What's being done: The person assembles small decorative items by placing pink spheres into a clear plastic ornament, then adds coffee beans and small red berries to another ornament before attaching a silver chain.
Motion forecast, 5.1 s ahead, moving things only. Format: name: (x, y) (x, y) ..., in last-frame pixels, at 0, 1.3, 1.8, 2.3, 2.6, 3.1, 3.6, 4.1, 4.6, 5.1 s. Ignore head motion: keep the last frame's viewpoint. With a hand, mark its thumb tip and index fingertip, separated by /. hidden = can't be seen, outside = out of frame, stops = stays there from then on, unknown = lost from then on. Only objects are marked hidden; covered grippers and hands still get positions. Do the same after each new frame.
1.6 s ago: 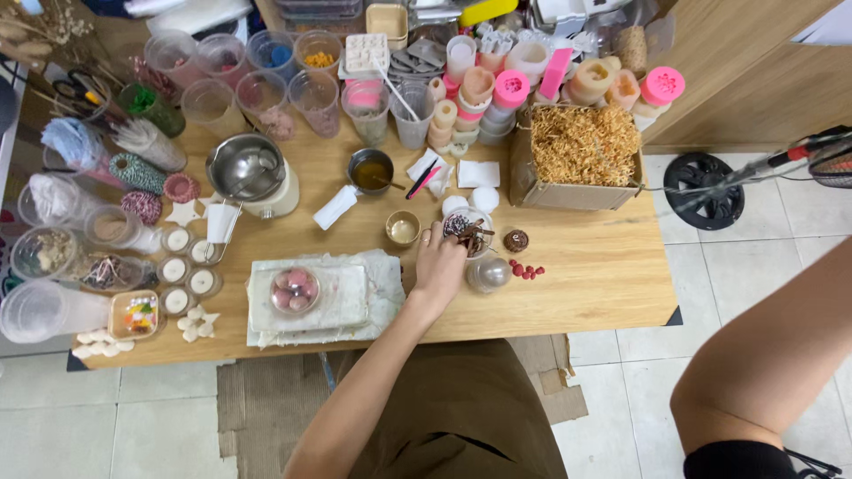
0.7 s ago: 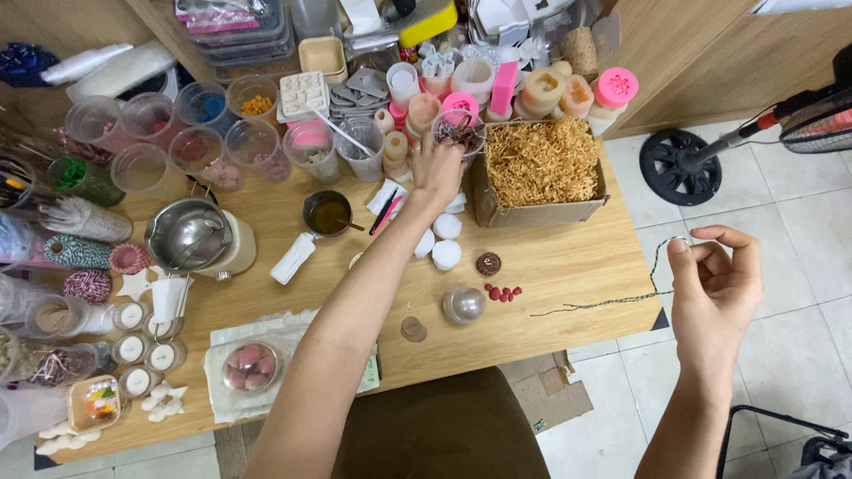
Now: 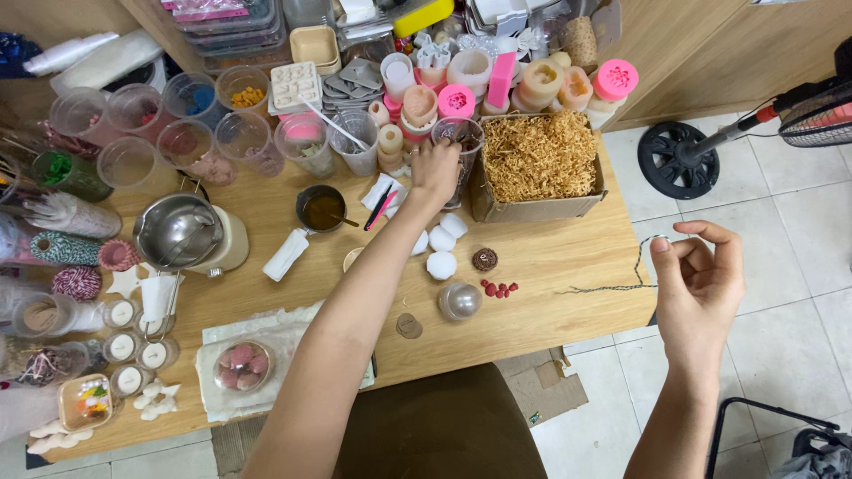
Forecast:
clear plastic cup of twine scraps: (458, 149) (443, 168) stops
dark green and white striped twine: (640, 281) (562, 307) (580, 296) (586, 306) (594, 314) (603, 308) (618, 322) (615, 323) (615, 325) (552, 380)
left hand: (458, 168)/(454, 157) (561, 306)/(564, 328) (488, 347)/(495, 370) (453, 354)/(445, 373) (417, 351)/(415, 369) (522, 349)/(542, 367) (533, 416)/(555, 438) (519, 413)/(539, 439) (516, 412)/(531, 439) (419, 410)/(409, 426)
right hand: (660, 242)/(680, 230) (636, 245)/(632, 212) (678, 234)/(676, 220) (705, 254)/(701, 241) (755, 277)/(757, 264) (674, 322)/(679, 308) (695, 275)/(711, 272) (713, 270)/(727, 267) (717, 275)/(731, 273) (674, 324)/(659, 308)

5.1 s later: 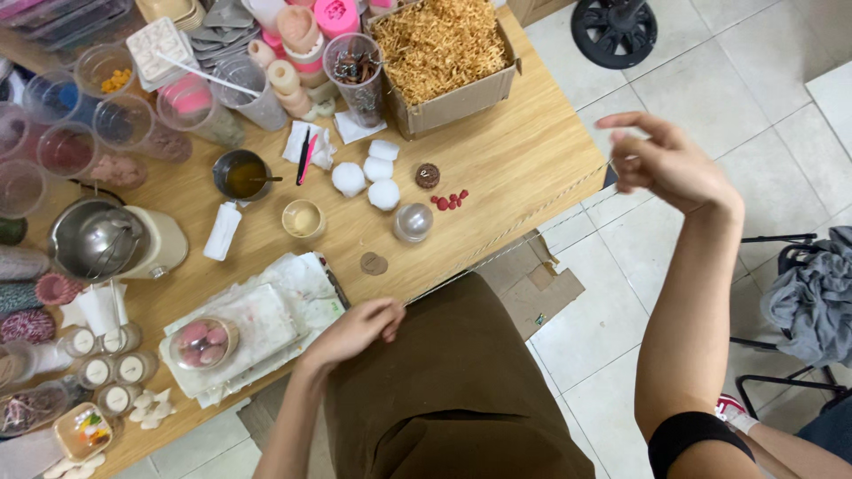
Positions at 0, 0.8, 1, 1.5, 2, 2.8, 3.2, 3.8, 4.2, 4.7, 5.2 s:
dark green and white striped twine: (513, 237) (409, 264) (356, 287) (190, 387) (176, 354) (192, 334) (189, 328) (199, 335) (206, 339) (288, 305) (386, 262)
clear dome ornament filled with pink spheres: (202, 343) (202, 343) (202, 343) (202, 343) (202, 343) (202, 343) (202, 343) (203, 344) (219, 341) (291, 333) (388, 276)
left hand: (399, 310)/(395, 328) (375, 311)/(379, 321) (369, 321)/(374, 320) (167, 387)/(187, 358) (152, 379)/(145, 373) (181, 343)/(188, 294) (178, 343)/(186, 294) (182, 351)/(185, 299) (192, 345)/(185, 294) (266, 342)/(266, 285) (379, 276)/(389, 264)
right hand: (612, 138)/(597, 129) (432, 233)/(425, 236) (319, 280)/(315, 281) (187, 384)/(193, 379) (183, 335)/(186, 324) (191, 338)/(182, 329) (195, 329)/(187, 321) (216, 380)/(137, 337) (218, 360)/(186, 330) (289, 366)/(240, 332) (410, 260)/(378, 216)

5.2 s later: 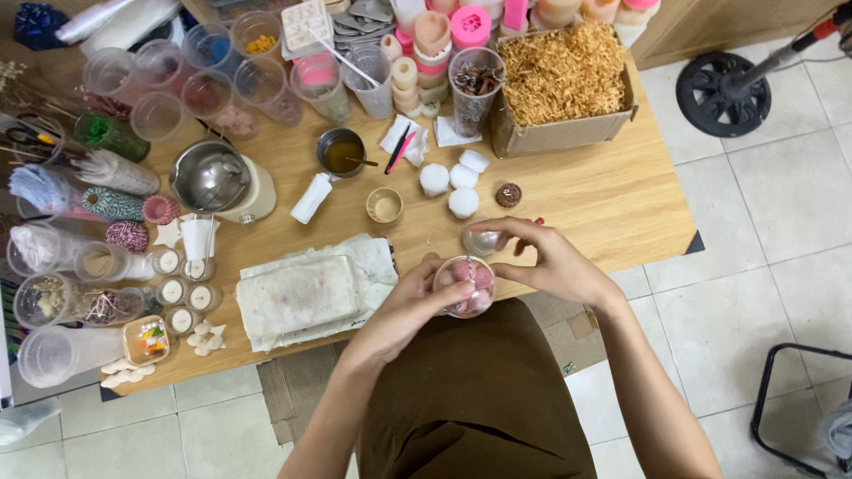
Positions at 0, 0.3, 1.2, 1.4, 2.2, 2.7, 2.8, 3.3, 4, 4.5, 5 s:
dark green and white striped twine: (471, 273) (506, 275) (487, 259) (482, 259) (463, 222) (496, 235) (497, 232) (490, 229) (464, 253) (462, 209) (449, 250)
clear dome ornament filled with pink spheres: (465, 286) (501, 289) (475, 214) (469, 203) (467, 181) (511, 201) (511, 201) (486, 186) (455, 175) (462, 193) (453, 206)
left hand: (466, 283)/(470, 275) (504, 288)/(496, 270) (458, 201)/(476, 201) (453, 190)/(464, 192) (449, 169)/(466, 163) (505, 191)/(500, 180) (506, 191)/(499, 183) (478, 172)/(480, 168) (441, 164)/(450, 158) (452, 184)/(460, 180) (439, 196)/(455, 187)
right hand: (493, 277)/(474, 228) (497, 275)/(485, 247) (502, 281)/(502, 269) (492, 287)/(492, 275) (483, 298)/(501, 266) (490, 258)/(510, 236) (484, 260)/(507, 239) (504, 272)/(498, 272) (475, 345)/(481, 319) (500, 207)/(488, 190) (458, 248)/(446, 224)

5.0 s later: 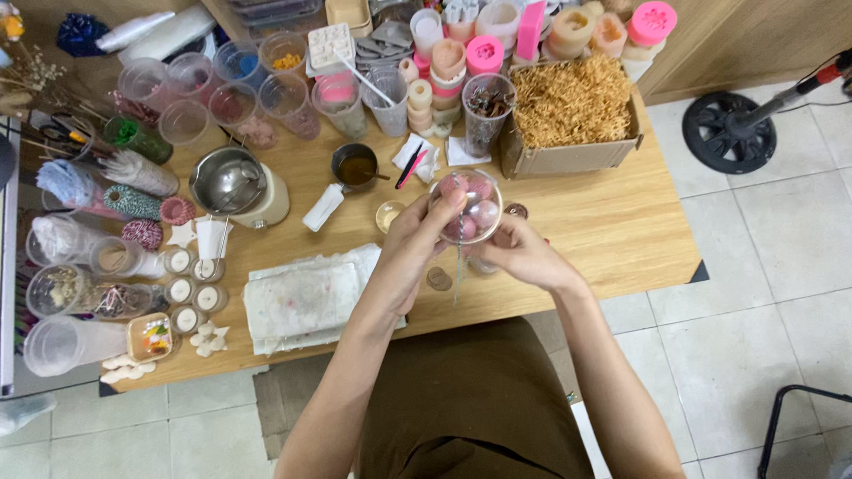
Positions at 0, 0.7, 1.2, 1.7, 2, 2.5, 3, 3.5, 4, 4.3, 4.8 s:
dark green and white striped twine: (461, 253) (476, 257) (494, 281) (479, 287) (476, 291) (484, 258) (443, 276) (375, 286) (315, 295) (343, 285) (293, 304)
clear dome ornament filled with pink spheres: (466, 206) (476, 224) (486, 255) (481, 254) (470, 250) (452, 256) (437, 268) (343, 292) (307, 306) (318, 300) (291, 305)
left hand: (452, 197)/(468, 192) (468, 211)/(479, 211) (471, 243)/(488, 238) (466, 243)/(485, 237) (456, 236)/(472, 236) (440, 243)/(458, 243) (438, 261)/(436, 263) (345, 295)/(351, 275) (309, 311)/(321, 296) (305, 291)/(307, 278) (296, 318)/(294, 295)
right hand: (469, 252)/(458, 229) (471, 278)/(462, 263) (502, 283)/(491, 275) (494, 274)/(482, 256) (489, 261)/(482, 251) (492, 228)/(481, 256) (456, 253)/(456, 261) (347, 274)/(370, 283) (320, 304)/(343, 290) (322, 337)/(307, 262) (313, 329)/(286, 287)

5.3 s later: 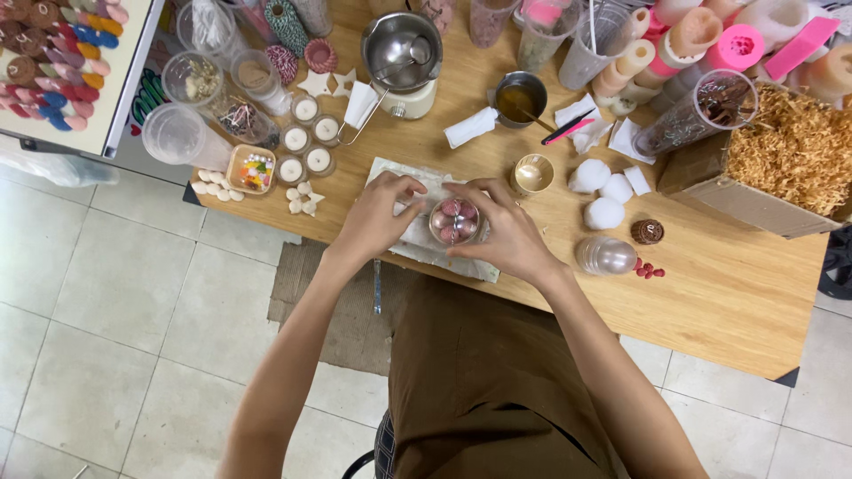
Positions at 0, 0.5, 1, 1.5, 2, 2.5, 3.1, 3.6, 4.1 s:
dark green and white striped twine: (421, 206) (424, 216) (418, 215) (415, 214) (486, 221) (461, 208) (453, 196) (449, 209) (456, 206)
left hand: (421, 207)/(420, 195) (440, 229)/(437, 200) (430, 238)/(422, 192) (403, 210)/(385, 214) (407, 189)/(415, 200) (459, 224)/(460, 203) (447, 210)/(449, 197) (444, 226)/(449, 217) (454, 217)/(457, 206)
right hand: (450, 257)/(448, 189) (447, 244)/(449, 196) (462, 260)/(460, 190) (466, 259)/(468, 189) (507, 237)/(495, 196) (476, 219)/(460, 178) (457, 263)/(456, 180) (444, 252)/(453, 196) (444, 252)/(454, 196)

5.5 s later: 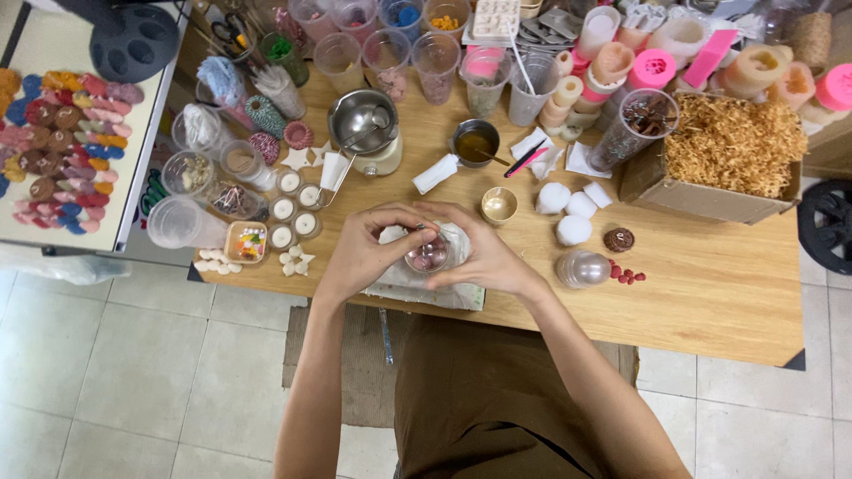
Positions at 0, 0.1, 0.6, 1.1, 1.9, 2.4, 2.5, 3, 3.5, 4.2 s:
dark green and white striped twine: (433, 234) (433, 231) hidden hidden (419, 203) (419, 215) (417, 213) (416, 233) (423, 231) (419, 236)
left hand: (426, 238)/(429, 230) (428, 237)/(430, 229) (439, 250)/(438, 236) (456, 249)/(460, 236) (412, 211)/(418, 203) (410, 219)/(406, 220) (410, 221)/(405, 221) (415, 244)/(401, 242) (410, 240)/(408, 230) (395, 250)/(387, 252)
right hand: (430, 290)/(422, 207) (449, 240)/(432, 197) (429, 226)/(417, 199) (435, 209)/(427, 197) (430, 200)/(426, 182) (430, 201)/(428, 182) (431, 202)/(429, 179) (435, 203)/(415, 199) (437, 231)/(420, 209) (442, 224)/(436, 217)

